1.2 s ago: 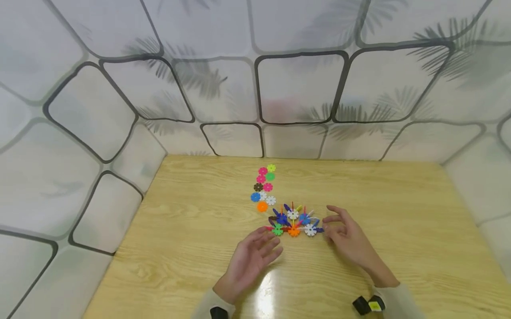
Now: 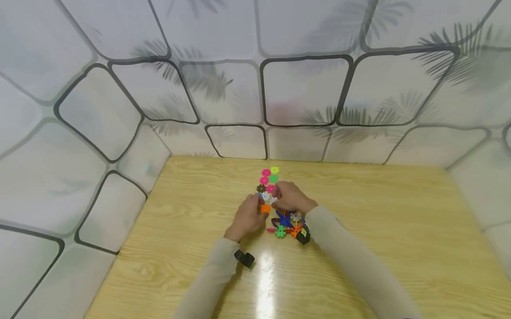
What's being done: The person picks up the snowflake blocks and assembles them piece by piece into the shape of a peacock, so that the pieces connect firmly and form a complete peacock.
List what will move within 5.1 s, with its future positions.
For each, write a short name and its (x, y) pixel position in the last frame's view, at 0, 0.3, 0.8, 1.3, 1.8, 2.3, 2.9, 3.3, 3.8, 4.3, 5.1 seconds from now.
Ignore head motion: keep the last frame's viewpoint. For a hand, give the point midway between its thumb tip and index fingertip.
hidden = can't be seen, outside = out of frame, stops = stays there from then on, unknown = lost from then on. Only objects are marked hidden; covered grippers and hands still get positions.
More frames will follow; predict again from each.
orange snowflake block: (265, 208) (264, 208) (267, 204) (267, 203) (265, 204) (267, 205) (268, 206) (267, 203) (260, 199) (264, 202) (266, 203)
white snowflake block: (273, 201) (270, 198) (273, 197) (273, 198) (271, 198) (272, 199) (271, 200) (271, 196) hidden hidden (258, 200)
pink snowflake block: (271, 189) (271, 189) (271, 189) (271, 189) (271, 189) (271, 189) (271, 189) (271, 189) (270, 189) (275, 192) (274, 200)

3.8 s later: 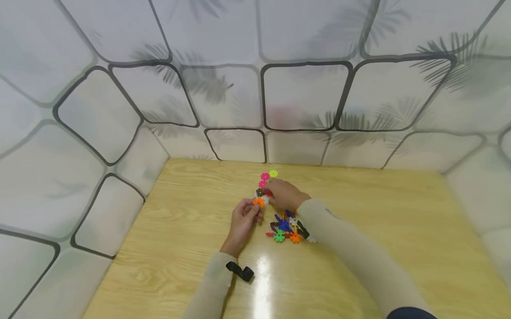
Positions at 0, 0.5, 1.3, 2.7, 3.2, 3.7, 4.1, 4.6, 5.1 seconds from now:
pink snowflake block: (269, 192) (274, 195) (273, 204) (273, 207) (271, 206) (266, 206) (271, 204) stops
green snowflake block: (272, 182) (272, 182) (272, 182) (272, 182) (272, 182) (272, 182) (272, 182) (273, 186) (279, 195)
right hand: (267, 198) (272, 197) (274, 203) (275, 208) (272, 209) (267, 208) (270, 198) (274, 191) (279, 197)

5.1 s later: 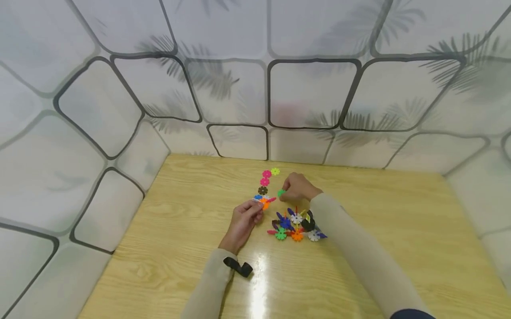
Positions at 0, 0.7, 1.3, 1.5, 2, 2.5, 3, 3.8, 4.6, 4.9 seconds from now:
pink snowflake block: (271, 200) (272, 196) (270, 195) (269, 194) (273, 203) (275, 209) (267, 213) (267, 216) stops
green snowflake block: (281, 193) (271, 206) (270, 206) (269, 204) (267, 209) hidden hidden hidden hidden hidden
yellow snowflake block: (275, 171) (275, 171) (275, 171) (275, 171) (275, 171) (278, 175) (285, 190) (266, 205) (270, 203) (271, 204)
right hand: (281, 196) (270, 212) (269, 211) (269, 211) (280, 180) (279, 180) (282, 190) (269, 201) (273, 201) (273, 201)

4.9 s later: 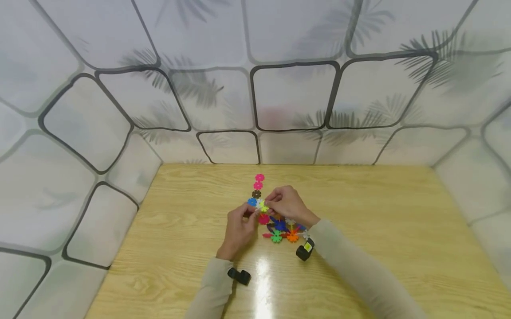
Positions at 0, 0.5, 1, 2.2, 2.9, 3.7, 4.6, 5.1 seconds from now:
multicolored snowflake block peacock assembly: (291, 229) (291, 229) (290, 228) (301, 215) (302, 220) (302, 221) (302, 218) (297, 223)
orange snowflake block: hidden hidden hidden (277, 222) (283, 227) (284, 229) (286, 229) (287, 239)
white snowflake block: (257, 208) (258, 206) (259, 208) (274, 214) (282, 220) (285, 223) hidden hidden
pink snowflake block: (263, 219) (264, 219) (264, 219) (278, 228) (284, 233) (284, 235) (286, 236) (288, 245)
green snowflake block: hidden hidden hidden hidden hidden hidden (279, 226) (279, 238)
yellow snowflake block: (263, 206) (265, 204) (267, 206) (283, 213) (292, 219) (293, 221) (295, 220) (291, 228)
left hand: (259, 212) (259, 210) (261, 211) (275, 216) (283, 222) (285, 224) (297, 190) (284, 199)
right hand: (266, 203) (282, 206) (288, 223) (305, 209) (305, 216) (306, 218) (317, 217) (311, 232)

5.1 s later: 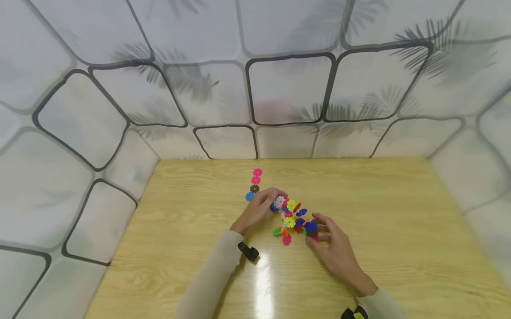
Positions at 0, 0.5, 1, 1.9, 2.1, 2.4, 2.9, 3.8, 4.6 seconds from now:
orange snowflake block: (285, 233) (298, 232) (292, 223) stops
pink snowflake block: (287, 239) (306, 239) (301, 228) stops
green snowflake block: (277, 232) (292, 240) hidden hidden hidden hidden hidden hidden hidden
left hand: (282, 193) (274, 207) (272, 207) (250, 195) (250, 196) (248, 197) (251, 201) (249, 199) (255, 198)
right hand: (309, 225) (315, 214) (314, 220) (272, 181) (261, 193) (258, 198) (260, 202) (264, 195) (263, 196)

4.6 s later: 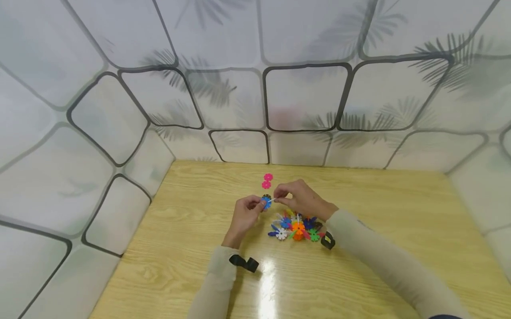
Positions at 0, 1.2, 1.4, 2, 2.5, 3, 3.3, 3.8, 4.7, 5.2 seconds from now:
blue snowflake block: (266, 203) (257, 199) (254, 203) (265, 207) (267, 207) (270, 205) (261, 200) (260, 202) (266, 201) (269, 202)
white snowflake block: (273, 200) (273, 185) (281, 180) (271, 198) (272, 200) (273, 196) (254, 197) (254, 198) (259, 197) (261, 197)
brown snowflake block: (266, 197) (266, 197) (266, 197) (266, 197) (266, 197) (266, 197) (266, 197) (270, 199) (277, 198) (280, 200)
right hand: (274, 200) (276, 186) (281, 182) (273, 199) (274, 200) (272, 196) (268, 191) (272, 202) (277, 200) (280, 203)

